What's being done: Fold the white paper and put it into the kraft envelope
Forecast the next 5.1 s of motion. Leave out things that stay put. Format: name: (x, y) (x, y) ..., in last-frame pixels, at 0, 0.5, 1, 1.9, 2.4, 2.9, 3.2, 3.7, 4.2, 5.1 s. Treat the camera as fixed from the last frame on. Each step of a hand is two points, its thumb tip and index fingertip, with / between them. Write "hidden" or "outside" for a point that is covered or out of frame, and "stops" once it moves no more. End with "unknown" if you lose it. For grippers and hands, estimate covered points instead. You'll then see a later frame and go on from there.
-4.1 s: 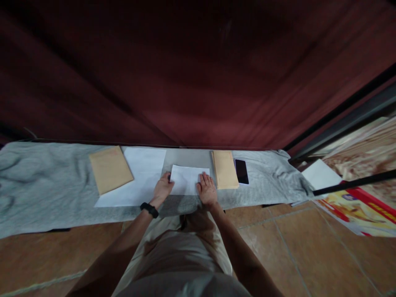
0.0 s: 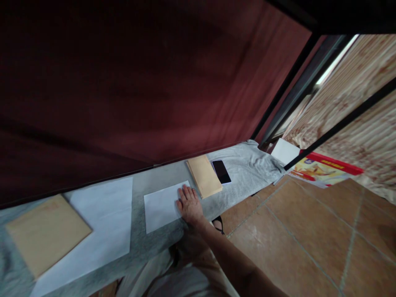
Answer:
right hand: (177, 202)/(179, 190) (177, 202)/(179, 190) (178, 203)/(179, 191) (172, 205)/(168, 193) (175, 202)/(176, 191) (184, 212)/(187, 197) (184, 215)/(183, 200) (179, 227)/(180, 211) (176, 226)/(175, 211) (187, 224)/(189, 208)

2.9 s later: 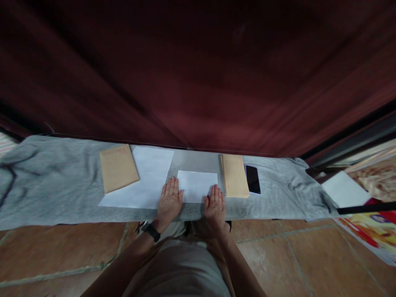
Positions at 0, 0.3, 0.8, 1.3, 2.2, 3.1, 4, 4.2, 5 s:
left hand: (182, 192)/(178, 180) (173, 196)/(178, 181) (173, 197)/(179, 184) (174, 197)/(180, 184) (178, 195)/(178, 186) (175, 192)/(177, 185) (183, 202)/(178, 201) (180, 202)/(181, 201) (184, 201)/(179, 199)
right hand: (207, 199)/(213, 187) (207, 201)/(209, 187) (199, 209)/(204, 195) (197, 206)/(200, 193) (207, 210)/(213, 197) (168, 218)/(170, 205) (198, 211)/(194, 194) (203, 208)/(197, 191) (211, 186)/(212, 180)

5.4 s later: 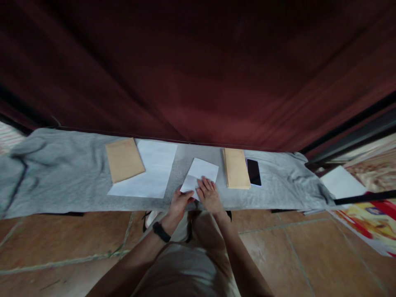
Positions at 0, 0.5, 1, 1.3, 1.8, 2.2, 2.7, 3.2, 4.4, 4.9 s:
left hand: (196, 192)/(190, 188) (188, 195)/(181, 185) (188, 199)/(190, 190) (186, 195)/(193, 192) (188, 188)/(190, 189) (189, 180)/(188, 183) (189, 174)/(187, 177) (189, 173)/(187, 175) (203, 182)/(203, 172) (201, 183)/(203, 173)
right hand: (200, 190)/(199, 180) (215, 198)/(210, 187) (216, 200)/(208, 192) (214, 199)/(208, 195) (216, 190)/(213, 190) (216, 183)/(214, 183) (215, 179)/(215, 176) (215, 177)/(215, 175) (206, 182)/(206, 172) (206, 180)/(209, 172)

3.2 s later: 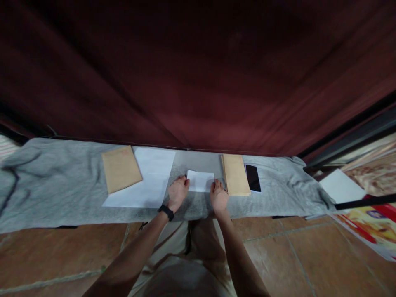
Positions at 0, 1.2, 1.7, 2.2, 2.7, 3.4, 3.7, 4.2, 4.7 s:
left hand: (187, 181)/(186, 183) (202, 190)/(202, 179) (200, 191)/(202, 180) (201, 193)/(204, 181) (199, 193)/(201, 181) (200, 183)/(201, 172) (197, 183)/(195, 172) (192, 185)/(190, 172) (192, 185)/(190, 173)
right hand: (214, 184)/(214, 182) (205, 189)/(205, 179) (205, 187)/(207, 179) (198, 182)/(197, 176) (203, 185)/(204, 176) (205, 186)/(210, 176) (205, 185)/(210, 176) (205, 185)/(210, 176) (198, 184)/(201, 175)

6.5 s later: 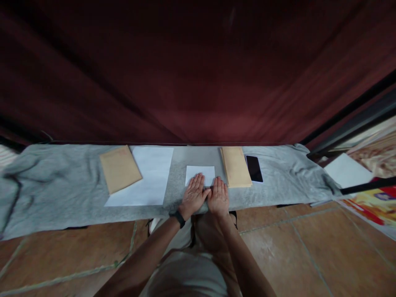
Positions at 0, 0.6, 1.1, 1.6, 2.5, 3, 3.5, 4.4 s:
left hand: (208, 190)/(204, 177) (197, 192)/(189, 178) (201, 189)/(199, 176) (203, 183)/(199, 171) (189, 183)/(185, 173) (191, 182)/(191, 175) (193, 177)/(193, 174) (191, 183)/(189, 170)
right hand: (211, 190)/(216, 179) (210, 190)/(216, 179) (206, 192)/(206, 181) (206, 191)/(206, 181) (208, 192)/(211, 181) (207, 190)/(209, 180) (208, 187)/(206, 178) (206, 189)/(202, 191)

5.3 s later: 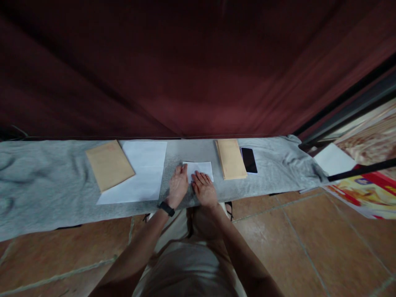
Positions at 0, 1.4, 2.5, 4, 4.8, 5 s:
left hand: (184, 175)/(186, 165) (194, 193)/(186, 179) (197, 197)/(195, 183) (195, 179)/(191, 166) stops
right hand: (194, 184)/(192, 176) (209, 188)/(209, 177) (198, 176)/(198, 167) (205, 177)/(206, 167) (203, 185)/(202, 175) (197, 187)/(197, 177)

